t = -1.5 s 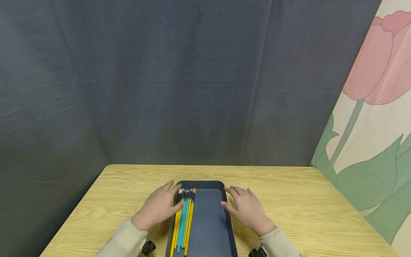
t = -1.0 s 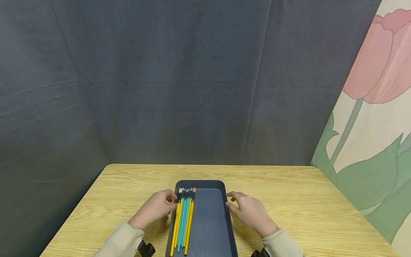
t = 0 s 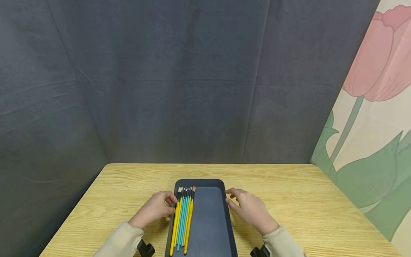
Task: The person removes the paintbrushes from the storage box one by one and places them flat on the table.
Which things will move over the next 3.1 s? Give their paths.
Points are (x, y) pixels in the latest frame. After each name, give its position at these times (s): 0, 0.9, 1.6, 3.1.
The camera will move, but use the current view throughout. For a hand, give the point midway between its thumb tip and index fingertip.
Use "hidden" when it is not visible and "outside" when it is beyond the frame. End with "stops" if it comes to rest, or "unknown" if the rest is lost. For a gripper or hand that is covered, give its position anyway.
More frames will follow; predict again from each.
right hand: (230, 197) (210, 189) (199, 199) (194, 207)

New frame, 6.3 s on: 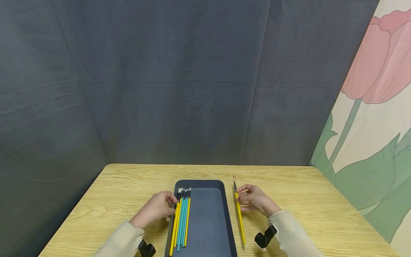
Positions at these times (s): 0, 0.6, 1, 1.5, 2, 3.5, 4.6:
right hand: (242, 197) (241, 201) (240, 201) (239, 202) (239, 202) (224, 184) (192, 202)

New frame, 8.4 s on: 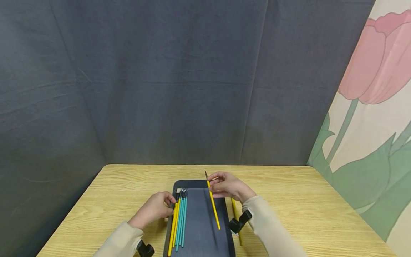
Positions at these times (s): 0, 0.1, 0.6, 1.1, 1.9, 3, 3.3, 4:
thin yellow paintbrush: (213, 200) (217, 198) (232, 200) (239, 206) (240, 210) stops
right hand: (214, 185) (218, 183) (234, 185) (242, 192) (241, 198) (240, 199) (240, 198) (225, 185)

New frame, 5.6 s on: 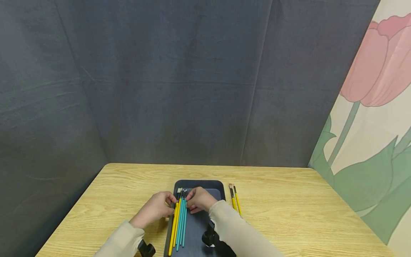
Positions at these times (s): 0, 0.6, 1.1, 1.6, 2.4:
teal paintbrush: (186, 218) (185, 218) (189, 218) (190, 218) (198, 209)
right hand: (191, 204) (190, 205) (191, 206) (192, 206) (200, 193)

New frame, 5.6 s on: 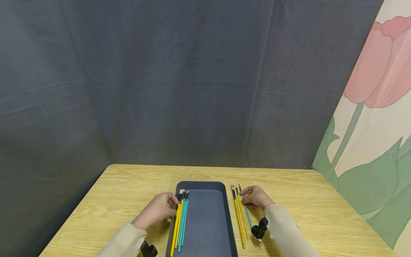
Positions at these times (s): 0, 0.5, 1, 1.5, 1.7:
right hand: (246, 199) (246, 198) (235, 186) (208, 187) (200, 191)

